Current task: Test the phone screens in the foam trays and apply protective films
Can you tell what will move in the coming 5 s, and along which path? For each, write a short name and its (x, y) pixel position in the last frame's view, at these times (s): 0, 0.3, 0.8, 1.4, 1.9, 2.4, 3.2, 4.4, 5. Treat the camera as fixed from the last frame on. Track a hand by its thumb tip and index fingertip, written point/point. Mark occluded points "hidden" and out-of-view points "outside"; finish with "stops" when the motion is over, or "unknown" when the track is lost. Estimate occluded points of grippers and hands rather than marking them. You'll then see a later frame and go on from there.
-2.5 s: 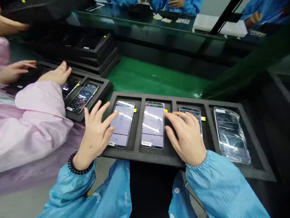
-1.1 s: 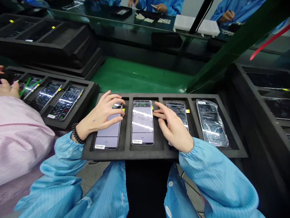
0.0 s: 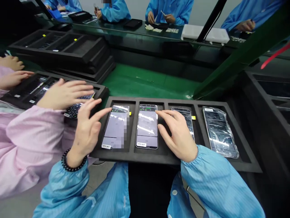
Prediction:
left hand: (101, 122)/(111, 108) (101, 128)/(112, 116) (117, 126)/(125, 114) (116, 126)/(123, 113) (115, 125)/(123, 113) (115, 124)/(116, 104) (94, 162)/(105, 142) (92, 167)/(105, 142) (91, 167)/(105, 144)
right hand: (160, 124)/(155, 111) (154, 127)/(149, 114) (155, 115)/(153, 115) (158, 115)/(156, 121) (158, 114)/(153, 111) (158, 114)/(153, 108) (146, 154)/(138, 142) (145, 156)/(137, 142) (143, 159)/(137, 136)

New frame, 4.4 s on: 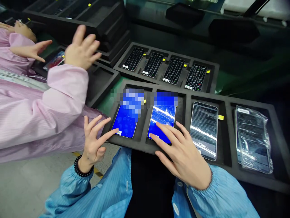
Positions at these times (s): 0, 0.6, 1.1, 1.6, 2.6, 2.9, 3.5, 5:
smartphone with lit screen: (162, 117) (162, 117) (162, 117) (162, 119) (181, 153) (179, 155) (186, 172) hidden
clear screen film with yellow tab: (162, 117) (162, 117) (162, 117) (162, 119) (181, 153) (181, 158) (171, 195) hidden
left hand: (103, 150)/(117, 129) (103, 150)/(117, 130) (99, 151)/(111, 126) (138, 142)/(152, 113) (162, 127)/(218, 166) (165, 140)/(207, 173) (182, 159)/(219, 193) unknown
right hand: (158, 151)/(150, 134) (156, 153)/(152, 128) (162, 150)/(155, 130) (177, 101)/(171, 95) (244, 100)/(208, 110) (238, 160)/(227, 170) unknown

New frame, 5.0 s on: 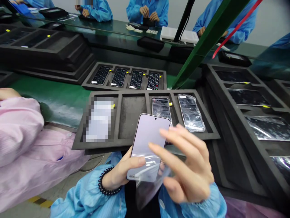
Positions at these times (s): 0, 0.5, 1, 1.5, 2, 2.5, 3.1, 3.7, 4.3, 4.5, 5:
smartphone with lit screen: hidden (146, 150) (145, 147) (142, 147) (146, 145) (147, 150) (147, 152) (135, 136) (136, 116) stops
clear screen film with yellow tab: hidden (144, 181) (149, 174) (145, 175) (146, 146) (143, 145) (121, 134) (135, 135) (136, 116) stops
right hand: (166, 183)/(148, 153) (151, 154)/(143, 129) (179, 171)/(165, 153) (172, 151)/(160, 123) (158, 151)/(149, 148) (151, 120)/(135, 128) (155, 115)/(142, 117) (181, 114)/(173, 96) (165, 117)/(158, 108) (163, 120)/(156, 110) (162, 120)/(156, 111)

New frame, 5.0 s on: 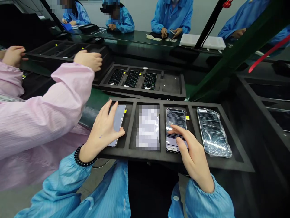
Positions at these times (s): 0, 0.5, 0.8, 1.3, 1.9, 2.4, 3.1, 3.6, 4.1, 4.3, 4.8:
smartphone with lit screen: (115, 124) (103, 118) (132, 144) (152, 152) (156, 162) (154, 164) (157, 168) (155, 168) (154, 168) (154, 167) (154, 159)
clear screen film with yellow tab: (115, 124) (99, 103) (115, 118) (151, 152) (147, 176) (140, 185) (134, 143) (134, 144) (138, 142) (136, 143) (144, 163)
left hand: (121, 126)/(118, 103) (101, 117)/(98, 113) (123, 122)/(143, 125) (144, 132)/(170, 143) (146, 144)/(171, 155) (143, 145)/(172, 159) (149, 143)/(179, 167) (146, 142)/(178, 165) (146, 141)/(178, 157) (146, 141)/(177, 155) (146, 138)/(163, 136)
right hand: (177, 138)/(171, 126) (175, 138)/(170, 128) (176, 137)/(171, 128) (175, 136)/(174, 144) outside/(161, 205) outside (165, 155)/(165, 135) (171, 150)/(163, 130) (175, 141)/(160, 128) (175, 140)/(158, 128) (139, 179)/(144, 131)

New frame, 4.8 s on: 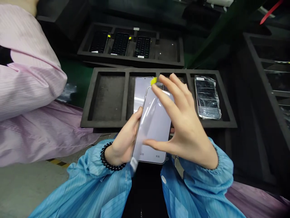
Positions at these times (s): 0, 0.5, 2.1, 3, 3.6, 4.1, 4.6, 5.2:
smartphone with lit screen: (153, 125) (151, 125) (157, 120) (153, 109) (153, 107) (151, 107) (151, 106) (108, 93)
clear screen film with yellow tab: (145, 124) (150, 117) (157, 119) (153, 108) (154, 99) (151, 107) (151, 106) (108, 93)
left hand: (144, 106)/(162, 104) (141, 107)/(161, 104) (142, 100)/(170, 107) (140, 94)/(159, 92) (140, 96)/(155, 91) (137, 93)/(154, 90) (137, 96)/(152, 90) (90, 88)/(101, 76)
right hand: (141, 139)/(144, 91) (132, 121)/(138, 80) (179, 90)/(182, 86) (171, 92)/(175, 91) (178, 92)/(173, 78) (205, 93)/(210, 62) (159, 127)/(155, 119) (164, 117)/(156, 111)

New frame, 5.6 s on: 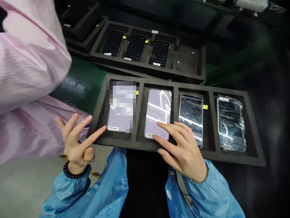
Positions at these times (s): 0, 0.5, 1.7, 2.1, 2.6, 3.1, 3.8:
left hand: (93, 149)/(105, 128) (103, 148)/(111, 125) (101, 150)/(109, 125) (101, 151)/(106, 126) (101, 152)/(108, 123) (90, 148)/(108, 121) (124, 119)/(129, 98)
right hand: (160, 146)/(154, 137) (155, 146)/(150, 133) (153, 150)/(150, 132) (154, 150)/(152, 128) (155, 148)/(153, 128) (166, 152)/(164, 149) (171, 122)/(168, 114)

